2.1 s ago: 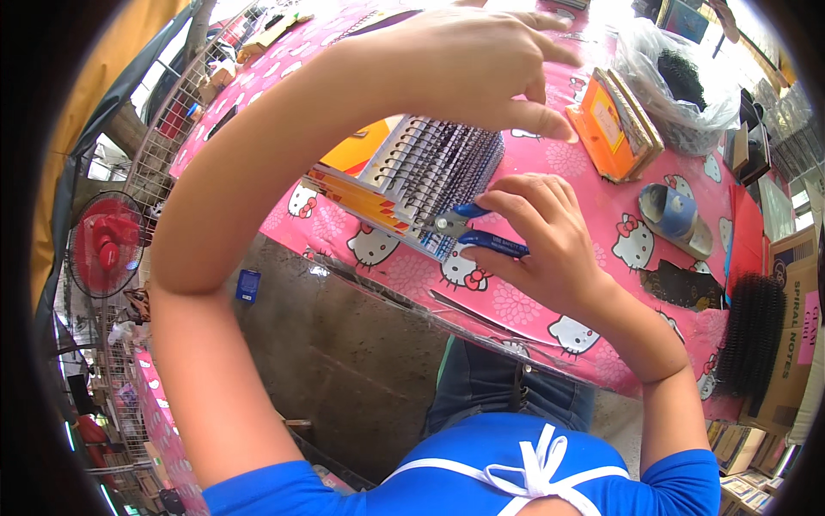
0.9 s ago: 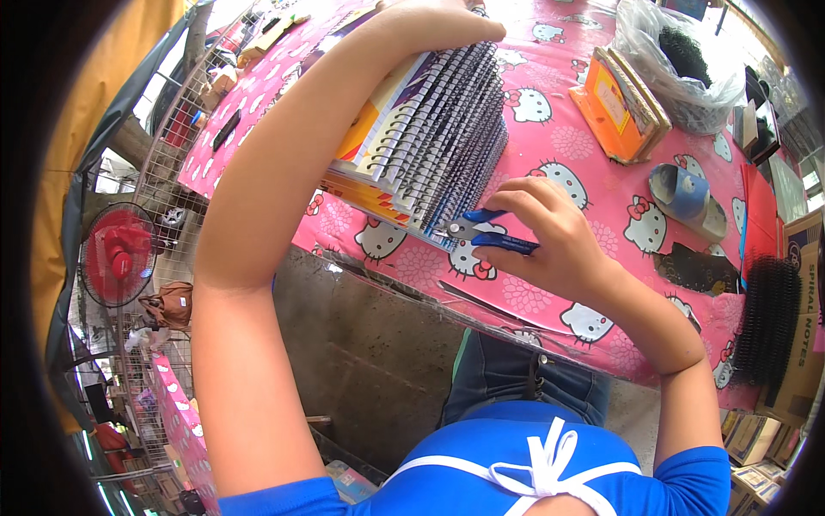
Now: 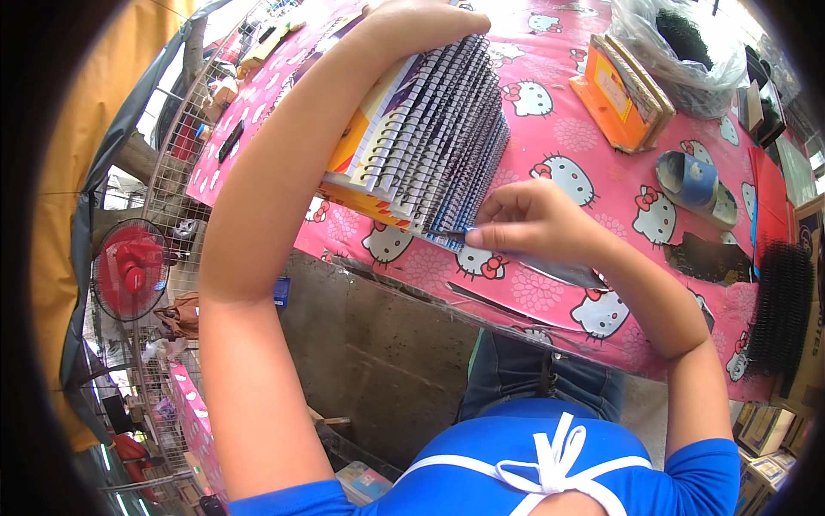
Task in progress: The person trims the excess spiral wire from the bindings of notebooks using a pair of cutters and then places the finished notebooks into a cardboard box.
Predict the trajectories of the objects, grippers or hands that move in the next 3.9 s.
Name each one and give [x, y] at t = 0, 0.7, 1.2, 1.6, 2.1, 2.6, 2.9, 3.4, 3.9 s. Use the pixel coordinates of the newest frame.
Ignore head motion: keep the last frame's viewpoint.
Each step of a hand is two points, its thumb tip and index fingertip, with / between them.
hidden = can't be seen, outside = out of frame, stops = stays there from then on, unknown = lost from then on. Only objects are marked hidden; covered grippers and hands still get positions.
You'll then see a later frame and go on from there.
blue-handled wire cutters: [462, 236] [475, 251] [484, 236] [478, 238] [484, 236] [485, 240] [482, 237] [490, 237] [487, 256]
right hand: [475, 242]/[484, 227] [472, 244]/[484, 240] [494, 255]/[495, 217] [491, 258]/[493, 222] [486, 254]/[498, 220] [485, 253]/[496, 235] [489, 254]/[494, 213] [489, 263]/[496, 219] [483, 249]/[494, 254]

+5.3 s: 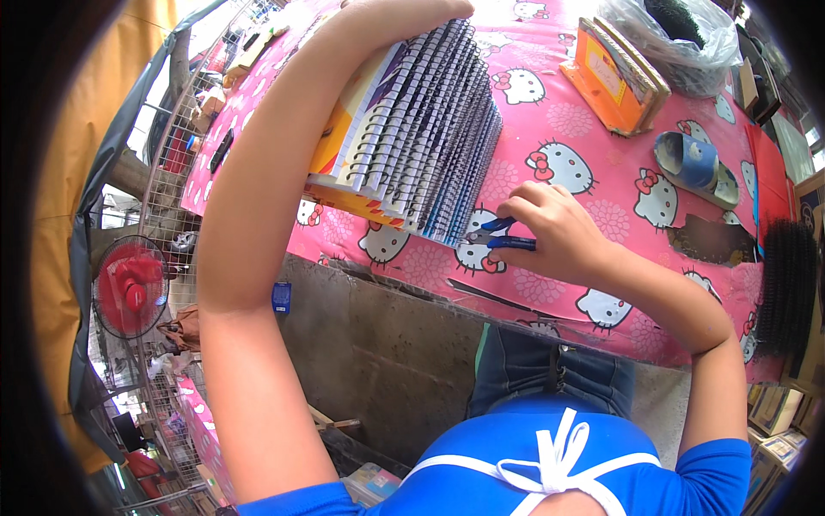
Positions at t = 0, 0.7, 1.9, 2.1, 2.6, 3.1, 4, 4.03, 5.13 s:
blue-handled wire cutters: [498, 235] [500, 238] [507, 250] [482, 244] [493, 237] [491, 241] [673, 282] [673, 282] [664, 272]
stack of yellow-covered spiral notebooks: [384, 110] [383, 111] [381, 109] [382, 108] [380, 110] [382, 105] [401, 92] [395, 91] [370, 91]
left hand: [458, 9]/outside [465, 9]/outside [458, 7]/outside [463, 7]/outside [459, 10]/[436, 0] [456, 9]/outside outside outside [597, 256]/[631, 244]
right hand: [499, 250]/[503, 214] [506, 256]/[511, 218] [487, 241]/[512, 240] [490, 246]/[512, 238] [494, 253]/[510, 231] [501, 256]/[501, 219] [658, 289]/[684, 265] [659, 289]/[684, 267] [650, 282]/[674, 263]

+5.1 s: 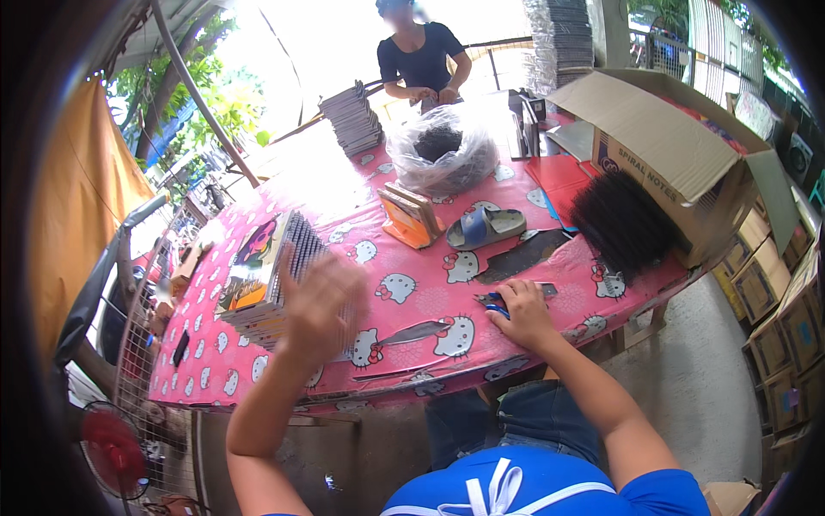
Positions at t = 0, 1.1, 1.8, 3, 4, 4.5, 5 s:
blue-handled wire cutters: [494, 303] [521, 312] [530, 304] stops
stack of yellow-covered spiral notebooks: [268, 273] [268, 273] [268, 273] [268, 273] [259, 290] [279, 286] [288, 270]
left hand: [359, 293]/[362, 278] [406, 425]/[428, 402] [409, 427]/[433, 396] [422, 416]/[417, 360] [215, 307]/[244, 303] [248, 290]/[271, 301] [248, 256]/[276, 264]
right hand: [487, 316]/[497, 293] [515, 353]/[510, 320] [540, 334]/[521, 309] [542, 325]/[527, 296] [328, 300]/[333, 320] [347, 260]/[336, 296] [338, 204]/[324, 254]

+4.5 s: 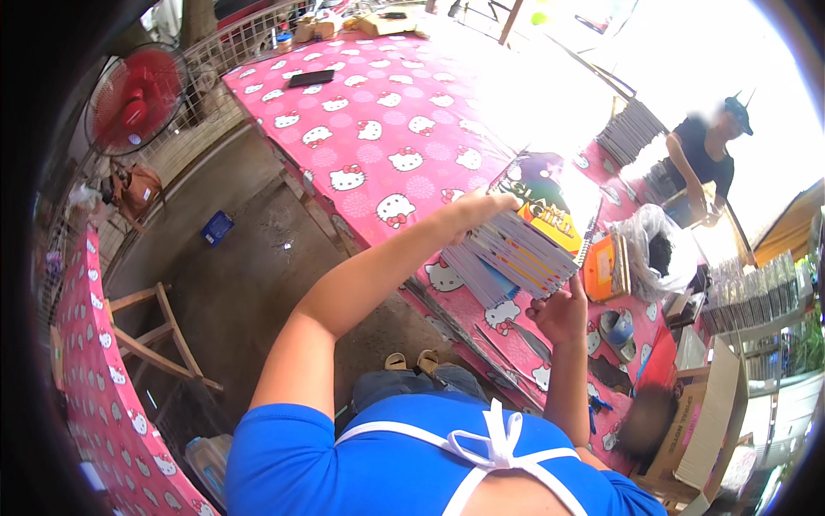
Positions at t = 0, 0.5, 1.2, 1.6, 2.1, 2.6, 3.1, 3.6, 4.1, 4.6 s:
stack of yellow-covered spiral notebooks: [535, 226] [553, 223] [476, 160] [391, 105] [390, 146] [425, 39] [427, 39] [435, 36] [443, 31] [449, 35]
left hand: [520, 202]/[507, 215] [544, 175]/[543, 200] [439, 148]/[477, 149] [352, 132]/[381, 80] [345, 165]/[379, 116] [424, 42]/[424, 53] [413, 23]/[397, 38] [423, 37]/[422, 53] [434, 34]/[430, 43] [325, 102]/[330, 76]
right hand: [580, 272]/[546, 277] [620, 241]/[567, 237] [474, 194]/[528, 180] [386, 177]/[400, 160] [368, 210]/[380, 193] [439, 53]/[441, 62] [448, 42]/[452, 66] [446, 99]/[468, 100] [444, 98]/[463, 98] [412, 103]/[426, 105]

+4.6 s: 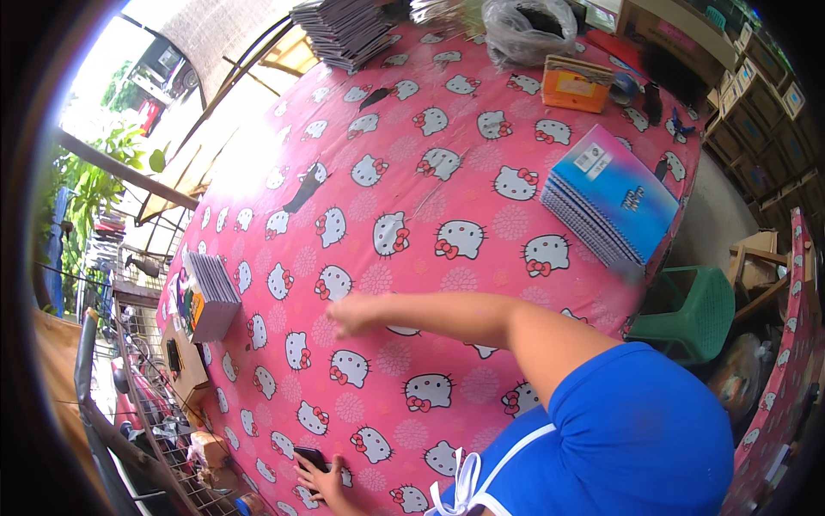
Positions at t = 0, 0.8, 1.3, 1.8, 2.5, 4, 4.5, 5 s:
stack of blue-covered spiral notebooks: [611, 203] [587, 202] [584, 210] [598, 205] [649, 240] [619, 272] [618, 270] [619, 280]
left hand: [335, 453]/[292, 453] [532, 218]/[521, 238] [577, 195]/[574, 198] [596, 191]/[591, 191] [637, 296]/[655, 271] [625, 319]/[654, 323] [572, 229]/[532, 225] [596, 229]/[600, 252]
right hand: [340, 342]/[331, 317] [618, 131]/[588, 172] [606, 132]/[586, 182] [628, 150]/[602, 179] [675, 240]/[710, 192] [698, 275]/[646, 279] [696, 274]/[650, 273] [683, 291]/[647, 281]

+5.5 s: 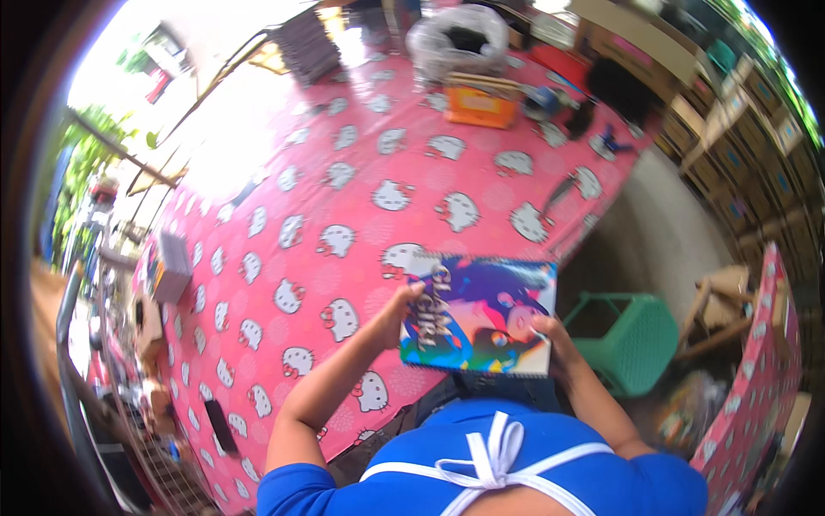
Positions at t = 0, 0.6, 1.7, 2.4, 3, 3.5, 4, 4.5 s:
stack of blue-covered spiral notebooks: [480, 315] [372, 278] [230, 182] stops
left hand: [419, 284]/[442, 293] [323, 323]/[344, 307] [215, 188]/[223, 185] [184, 216]/[195, 228] [199, 214]/[209, 203] [256, 234]/[236, 236] [322, 198]/[311, 184] [462, 88]/[444, 79]
right hand: [537, 321]/[512, 305] [376, 216]/[384, 242] [227, 158]/[236, 163] [227, 146]/[235, 155] [252, 131]/[266, 143] [494, 207]/[505, 175] [552, 235]/[566, 217] [607, 189]/[605, 185]

